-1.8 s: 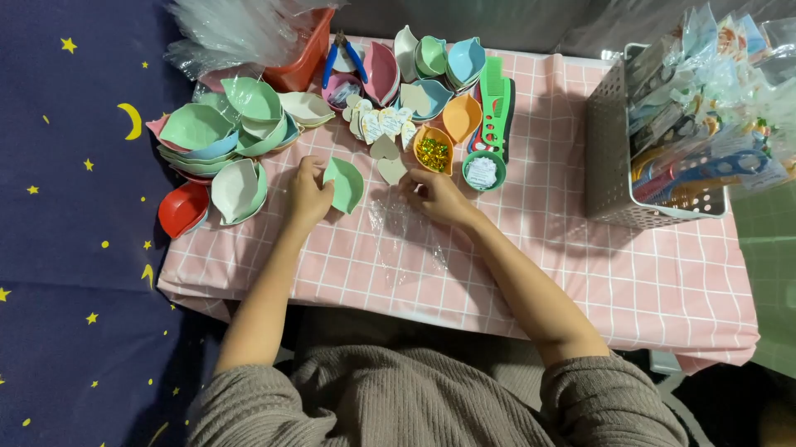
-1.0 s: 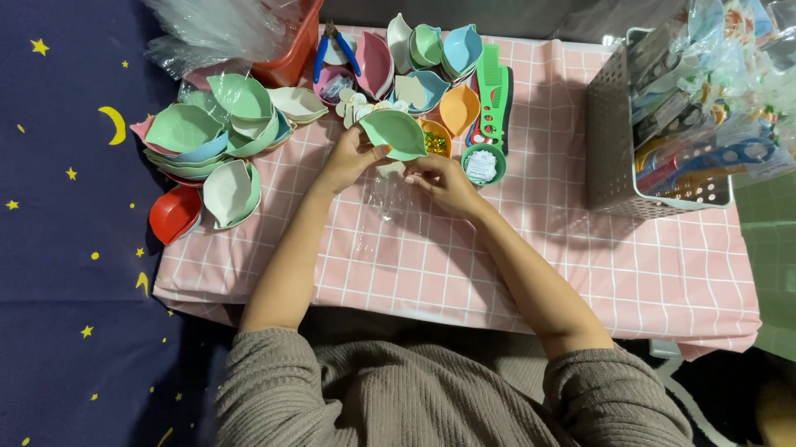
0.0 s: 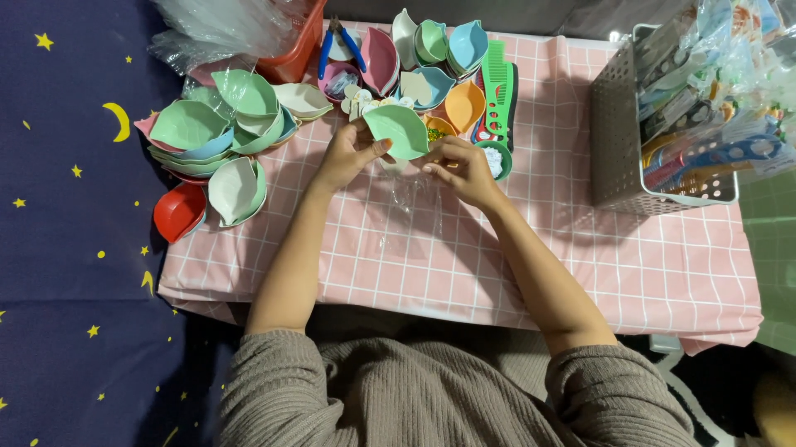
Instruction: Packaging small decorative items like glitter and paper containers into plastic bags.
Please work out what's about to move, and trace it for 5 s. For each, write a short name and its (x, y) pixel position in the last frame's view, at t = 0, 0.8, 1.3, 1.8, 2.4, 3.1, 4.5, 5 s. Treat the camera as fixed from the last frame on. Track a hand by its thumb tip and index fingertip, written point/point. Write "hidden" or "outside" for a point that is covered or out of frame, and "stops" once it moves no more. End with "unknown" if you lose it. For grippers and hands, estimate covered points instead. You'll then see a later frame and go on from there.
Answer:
green leaf-shaped dish: (398, 132) (402, 143) (406, 144) (427, 127) (420, 144) (388, 141) (431, 157) (431, 162)
clear plastic bag: (408, 205) (430, 210) (433, 213) (424, 203) (420, 196) (373, 172) (417, 198) (418, 200)
small white paper label: hidden hidden hidden hidden hidden hidden (469, 130) (436, 151)
left hand: (397, 140)/(392, 126) (394, 149)/(394, 132) (396, 147)/(396, 133) (416, 158)/(411, 148) (420, 155)/(417, 151) (382, 134)/(383, 140) (419, 174)/(415, 141) (425, 180)/(422, 146)
right hand: (422, 166)/(423, 163) (424, 169)/(428, 163) (428, 159)/(432, 129) (435, 154)/(451, 103) (432, 146)/(435, 127) (503, 122)/(505, 117) (479, 129)/(476, 121) (444, 146)/(441, 145)

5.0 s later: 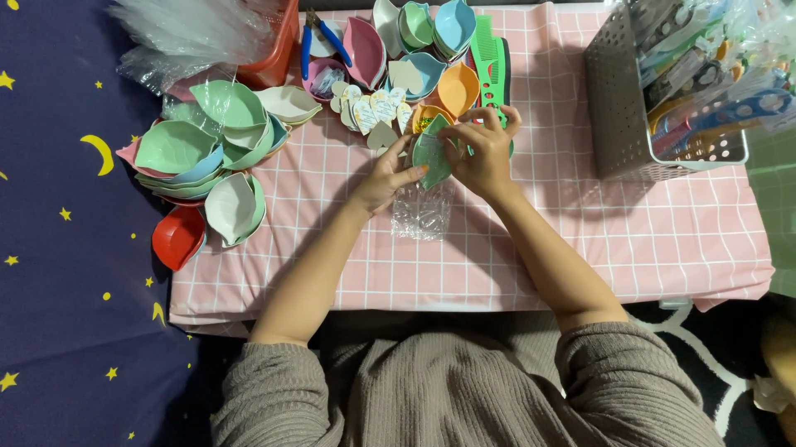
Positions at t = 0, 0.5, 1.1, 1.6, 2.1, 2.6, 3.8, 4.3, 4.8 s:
green leaf-shaped dish: (432, 154) (435, 158) (420, 159) (417, 162) (422, 185) (416, 195) (417, 166) (420, 137) (421, 155)
clear plastic bag: (423, 195) (423, 198) (411, 185) (413, 187) (416, 189) (414, 193) (417, 159) (421, 132) (421, 154)
small white paper label: (438, 144) (432, 161) (420, 162) (416, 165) (418, 187) (411, 199) (417, 170) (415, 145) (421, 159)
left hand: (428, 175)/(420, 138) (430, 174)/(428, 143) (403, 145)/(410, 144) (405, 137)/(418, 140) (408, 142)/(425, 128) (408, 146)/(415, 118) (376, 129)/(356, 89) (401, 85)/(418, 81) (426, 108)/(421, 115)
right hand: (445, 138)/(442, 137) (453, 134)/(439, 115) (427, 167)/(424, 113) (428, 157)/(421, 123) (428, 152)/(428, 148) (427, 148)/(426, 148) (430, 126)/(425, 130) (444, 89)/(435, 101) (439, 109)/(432, 117)

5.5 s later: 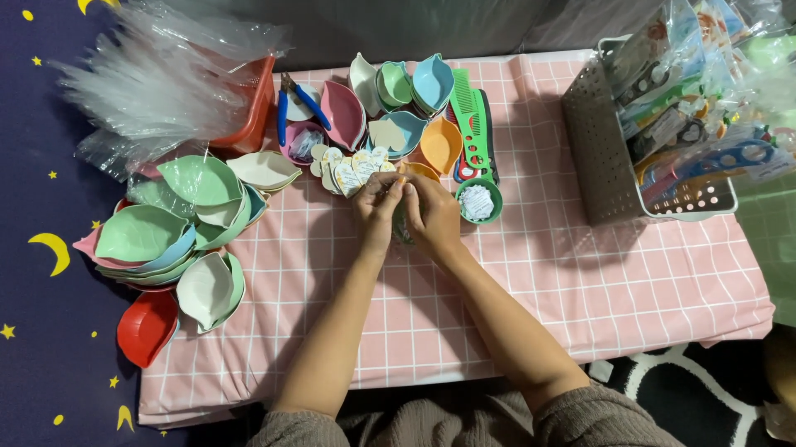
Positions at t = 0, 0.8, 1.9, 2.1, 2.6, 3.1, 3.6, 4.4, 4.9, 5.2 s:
green leaf-shaped dish: (402, 226) (409, 226) hidden hidden hidden hidden (420, 237) (391, 261) (396, 244) (401, 235)
clear plastic bag: (402, 226) (409, 226) hidden hidden hidden (416, 247) (420, 237) (392, 261) (396, 245) (400, 236)
small white paper label: hidden hidden hidden hidden hidden hidden hidden (388, 270) (394, 258) (400, 249)
left hand: (404, 179)/(408, 181) (407, 179)/(406, 178) (404, 180)/(403, 179) (402, 179)/(403, 179) (400, 175)/(398, 171) (401, 175)/(397, 164) (406, 186)/(416, 189) (378, 222)/(381, 225) (382, 202)/(385, 205) (385, 195)/(390, 195)
right hand: (407, 185)/(400, 179) (416, 181)/(413, 177) (412, 184)/(412, 185) (407, 187)/(408, 187) (408, 189)/(408, 193) (403, 188)/(404, 191) (405, 189)/(397, 184) (440, 185)/(441, 180) (438, 196)/(440, 193) (430, 185)/(430, 181)

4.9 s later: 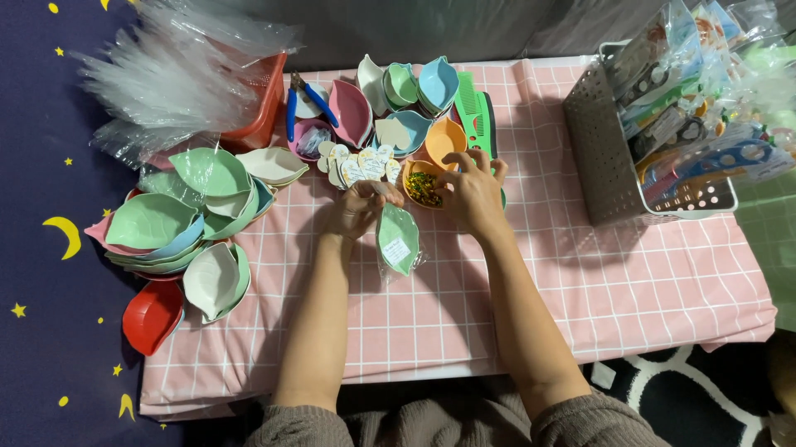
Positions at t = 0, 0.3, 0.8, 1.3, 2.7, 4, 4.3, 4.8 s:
green leaf-shaped dish: (398, 238) (403, 230) (414, 223) (399, 250) (410, 225) (415, 229) (414, 224) (413, 217)
clear plastic bag: (398, 240) (402, 231) (414, 224) (397, 250) (411, 226) (415, 232) (414, 227) (413, 221)
small white paper label: (396, 252) (402, 244) (415, 236) (395, 259) (409, 239) hidden hidden hidden
gold twist tie: hidden hidden hidden hidden (427, 171) (405, 184) (403, 185) (410, 177)
left hand: (385, 197)/(387, 200) (388, 190)/(393, 190) (400, 189)/(397, 187) (391, 211)/(397, 210) (400, 188)/(404, 186) (410, 189)/(404, 168) (412, 187)/(402, 168) (409, 179)/(405, 166)
right hand: (439, 193)/(441, 189) (433, 180)/(432, 176) (412, 184)/(411, 183) (435, 193)/(432, 188) (432, 165)/(429, 162) (403, 197)/(406, 174) (404, 191)/(401, 182) (413, 177)/(414, 172)

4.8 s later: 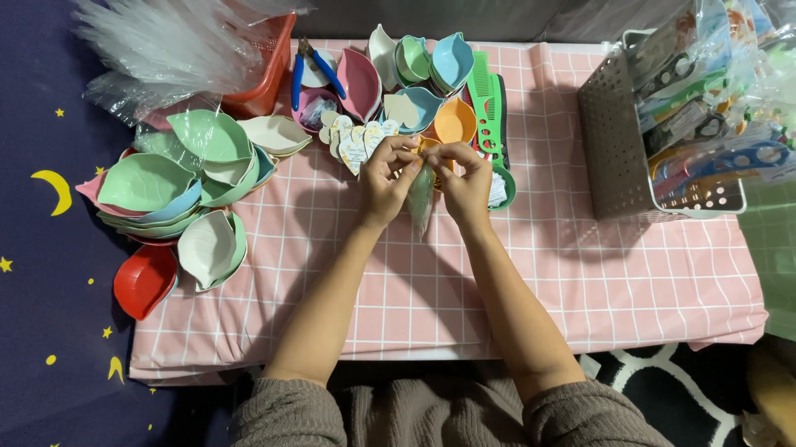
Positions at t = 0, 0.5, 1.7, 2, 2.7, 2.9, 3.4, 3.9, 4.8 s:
green leaf-shaped dish: (420, 199) (416, 199) (409, 194) (409, 199) (426, 187) (427, 191) (511, 178) outside (691, 190)
clear plastic bag: (420, 202) (416, 201) (409, 196) (409, 200) (426, 187) (427, 191) (511, 178) outside (691, 190)
small white paper label: hidden hidden hidden hidden (420, 205) (424, 210) (507, 193) hidden hidden
gold twist tie: (420, 156) (421, 155) (417, 160) (412, 165) (443, 152) (442, 153) (561, 155) hidden hidden
left hand: (420, 158)/(417, 145) (418, 163)/(415, 156) (417, 152)/(406, 136) (417, 160)/(411, 140) (427, 161)/(435, 146) (423, 161)/(437, 150) (404, 159)/(436, 157) (430, 179)/(441, 175) (452, 203)/(454, 204)
right hand: (424, 157)/(425, 152) (420, 158)/(419, 151) (419, 163)/(421, 159) (413, 172)/(417, 171) (451, 146)/(442, 133) (435, 167)/(442, 131) (547, 156)/(573, 130) outside (721, 180)/(744, 161)

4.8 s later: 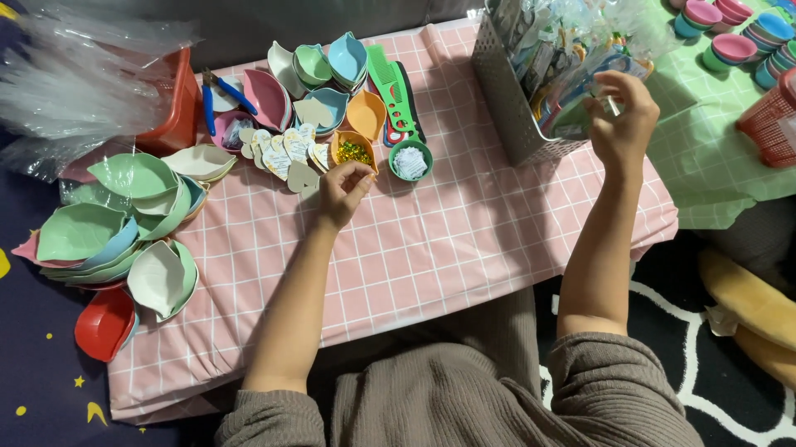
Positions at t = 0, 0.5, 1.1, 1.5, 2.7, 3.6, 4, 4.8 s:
clear plastic bag: (102, 189) (102, 189) (102, 189) (102, 189) (102, 189) (88, 185) (170, 161) (362, 224)
left hand: (371, 178)/(375, 179) (370, 178)/(373, 178) (371, 174)/(373, 176) (371, 174)/(373, 177) (348, 184)/(351, 185) (76, 168)/(95, 162) (157, 150)/(124, 119) (348, 191)/(327, 170)
right hand: (588, 99)/(597, 77) (475, 61)/(468, 55) (431, 101)/(427, 87) (430, 106)/(419, 90) (429, 106)/(419, 98) (430, 106)/(419, 100) (432, 105)/(421, 93) (344, 183)/(333, 173)

